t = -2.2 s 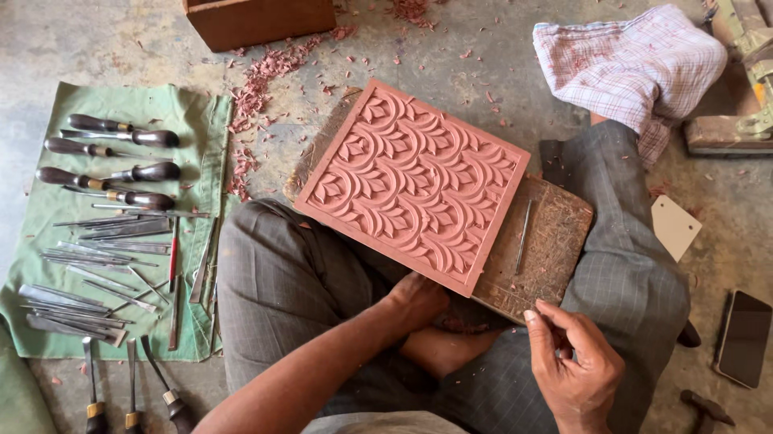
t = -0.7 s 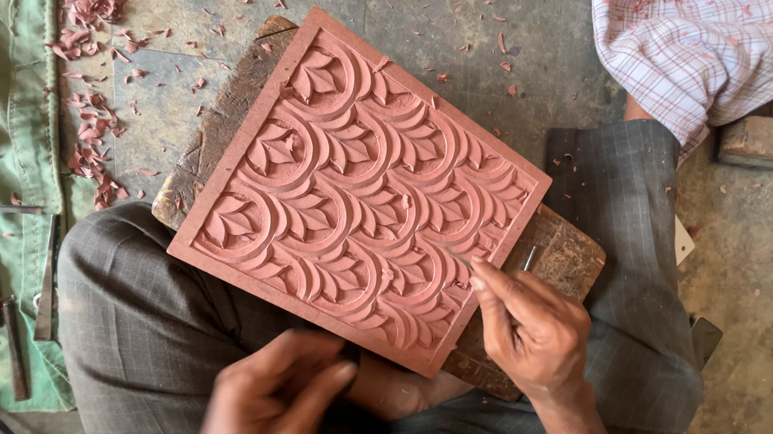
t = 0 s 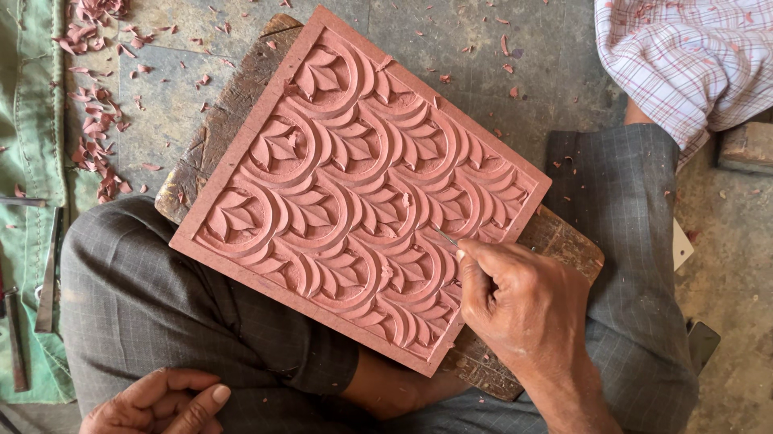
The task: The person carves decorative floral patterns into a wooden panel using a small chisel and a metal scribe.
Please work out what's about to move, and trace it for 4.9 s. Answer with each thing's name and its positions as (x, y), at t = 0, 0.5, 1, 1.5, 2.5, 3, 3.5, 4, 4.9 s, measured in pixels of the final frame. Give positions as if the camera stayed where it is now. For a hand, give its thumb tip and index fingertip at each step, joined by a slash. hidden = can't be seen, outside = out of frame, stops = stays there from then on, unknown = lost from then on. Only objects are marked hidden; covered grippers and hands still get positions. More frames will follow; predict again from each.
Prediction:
small thin steel chisel: (469, 251) (465, 249) (472, 249) (463, 248) (464, 247) (455, 239) (463, 246) (468, 247) (495, 211)
left hand: (218, 388)/(208, 386) (216, 383)/(206, 382) (217, 379)/(207, 378) (218, 379)/(208, 377) (217, 377)/(207, 376) (217, 372)/(209, 377) (218, 375)/(208, 375) (220, 379)/(209, 379) (215, 372)/(197, 378)
right hand: (467, 254)/(465, 241) (465, 252)/(462, 236) (469, 249)/(466, 234) (469, 255)/(462, 240) (466, 254)/(462, 238) (458, 244)/(452, 230) (464, 250)/(458, 237) (470, 251)/(468, 236) (499, 220)/(496, 206)

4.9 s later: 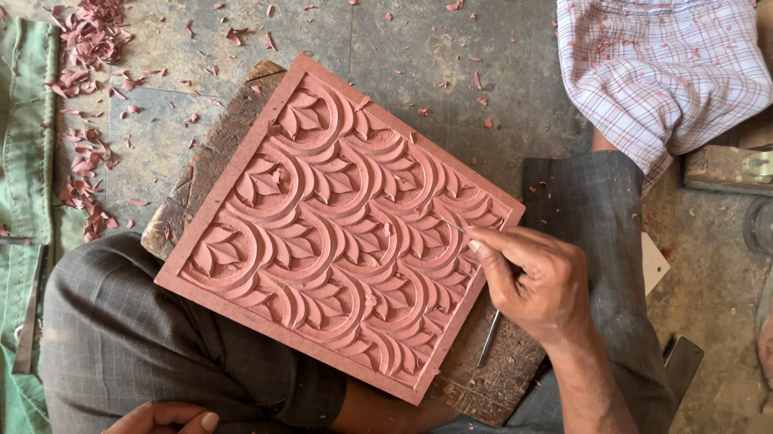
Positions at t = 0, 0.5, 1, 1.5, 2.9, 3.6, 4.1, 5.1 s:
small thin steel chisel: (476, 236) (500, 206) (493, 247) hidden (404, 190) (412, 194) (390, 306) (387, 394)
right hand: (480, 245)/(477, 231) (504, 220)/(503, 206) (495, 256)/(492, 242) (454, 419)/(437, 392) (551, 236)/(547, 236) (550, 236)/(545, 238) (553, 241)/(548, 245) (415, 394)/(406, 367)

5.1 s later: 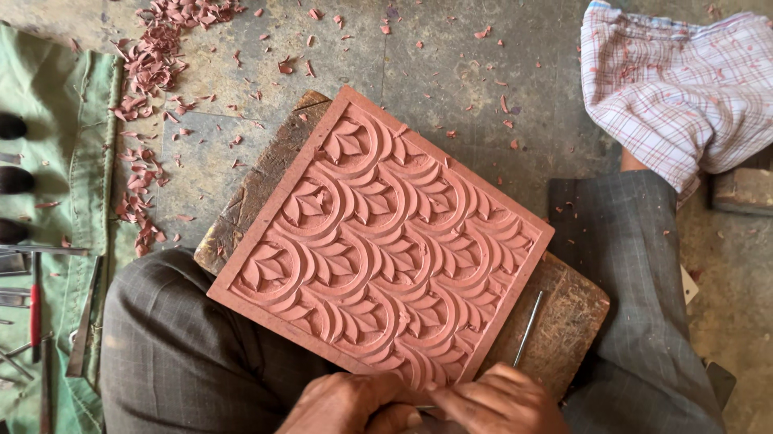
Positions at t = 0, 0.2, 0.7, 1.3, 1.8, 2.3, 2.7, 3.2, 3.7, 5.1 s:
small thin steel chisel: (423, 407) (425, 408) (546, 331) (613, 310) (639, 300) (642, 306) (517, 342) (373, 363) (358, 349) (362, 341)
left hand: (408, 419)/(409, 403) (403, 410)/(398, 396) (437, 322)/(424, 248) (484, 258)/(472, 182) (499, 407)/(516, 390) (405, 412)/(388, 346) outside (342, 413)/(331, 402) (341, 411)/(332, 400) (331, 412)/(330, 397)
right hand: (450, 409)/(440, 382) (454, 411)/(445, 391) (547, 348)/(549, 321) (607, 338)/(604, 291) (625, 317)/(638, 294) (628, 320)/(641, 295) (517, 358)/(516, 333) (378, 369)/(374, 346) (363, 358)/(357, 338) (368, 349)/(366, 328)

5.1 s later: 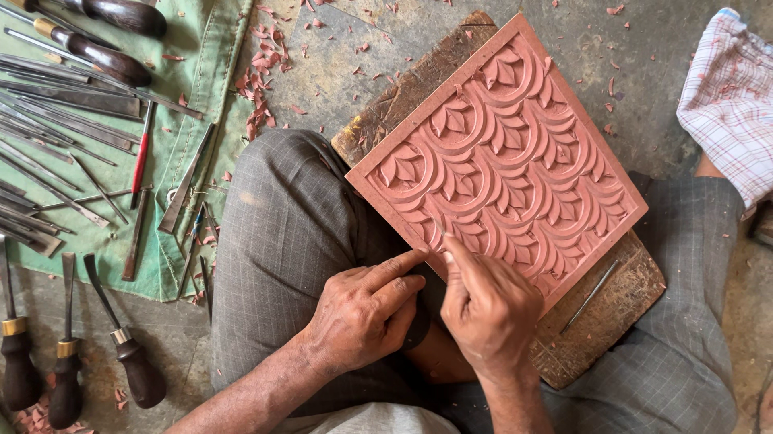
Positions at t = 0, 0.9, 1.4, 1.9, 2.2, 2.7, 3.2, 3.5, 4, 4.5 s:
small thin steel chisel: (451, 245) (490, 278) (482, 249) (475, 249) (473, 246) (475, 260) (477, 257) (487, 245) (468, 223) (503, 211)
left hand: (410, 300)/(416, 284) (412, 294)/(419, 281) (411, 295)/(416, 280) (410, 295)/(415, 281) (409, 295)/(415, 279) (410, 294)/(416, 279) (410, 294)/(415, 280) (409, 296)/(414, 281) (408, 300)/(413, 286) (401, 265)/(401, 219)
right hand: (454, 253)/(457, 234) (484, 275)/(481, 257) (466, 242)/(482, 242) (459, 236)/(471, 240) (456, 236)/(471, 241) (456, 250)/(472, 251) (459, 247)/(472, 249) (468, 242)/(476, 243) (448, 218)/(463, 214) (488, 202)/(504, 198)

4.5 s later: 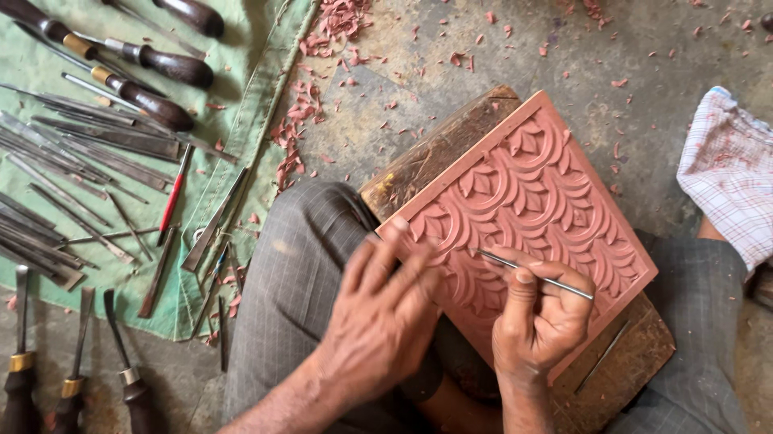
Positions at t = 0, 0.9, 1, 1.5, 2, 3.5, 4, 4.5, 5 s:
small thin steel chisel: (535, 275) (545, 245) (559, 239) (620, 204) (614, 167) (567, 167) (564, 166) (558, 163) (591, 165)
left hand: (433, 318)/(436, 274) (438, 297)/(420, 297) (468, 299)/(454, 284) (543, 279)/(519, 237) (525, 241)/(518, 173) (538, 224)/(535, 211) (538, 221)/(533, 212) (537, 219)/(533, 211) (530, 201)/(522, 169)
right hand: (520, 264)/(536, 262) (537, 243)/(554, 237) (550, 234)/(566, 230) (611, 196)/(627, 198) (602, 162)/(616, 158) (570, 177)/(565, 155) (561, 172)/(562, 154) (557, 165)/(557, 150) (585, 164)/(590, 152)

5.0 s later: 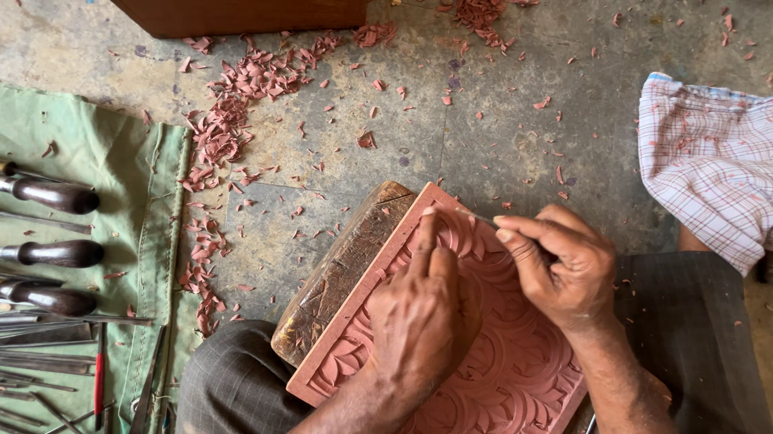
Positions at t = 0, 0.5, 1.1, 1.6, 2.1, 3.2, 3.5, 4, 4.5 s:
small thin steel chisel: (510, 229) (481, 231) (540, 231) (474, 300) (448, 289) (453, 291) (451, 293) (456, 293) (475, 285)
left hand: (458, 280)/(440, 247) (462, 303)/(454, 300) (427, 229)/(429, 219) (341, 289)/(348, 297) outside/(413, 414) outside/(413, 411) outside/(407, 416) outside/(400, 418) outside/(401, 421)
right hand: (504, 228)/(504, 215) (479, 233)/(475, 222) (534, 229)/(540, 219) (476, 304)/(478, 287) (454, 299)/(456, 284) (453, 294)/(455, 278) (453, 299)/(453, 283) (444, 297)/(444, 283) (454, 276)/(465, 270)

